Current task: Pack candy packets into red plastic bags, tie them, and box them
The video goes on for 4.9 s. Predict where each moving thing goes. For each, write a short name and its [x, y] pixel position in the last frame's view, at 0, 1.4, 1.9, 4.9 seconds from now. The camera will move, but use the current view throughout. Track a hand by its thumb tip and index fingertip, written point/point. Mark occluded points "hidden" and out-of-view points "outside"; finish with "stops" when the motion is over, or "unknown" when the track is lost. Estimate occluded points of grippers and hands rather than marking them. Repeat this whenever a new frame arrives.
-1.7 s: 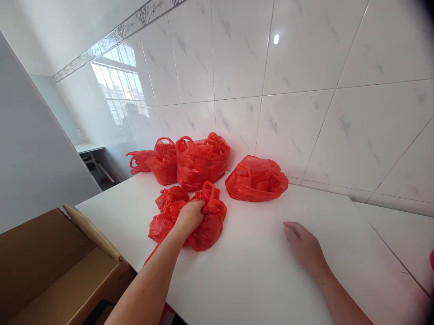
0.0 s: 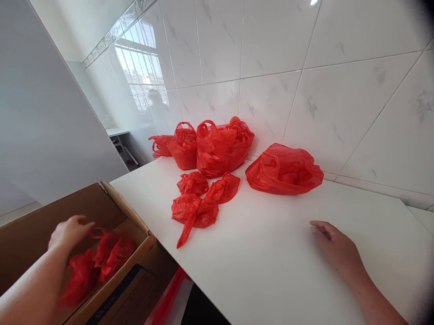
bunch of small tied red bags: [202, 200] [231, 198] [211, 196] [132, 249]
left hand: [96, 221]/[90, 223] [232, 196]/[231, 194] [207, 190]/[201, 169] [175, 166]/[170, 154]

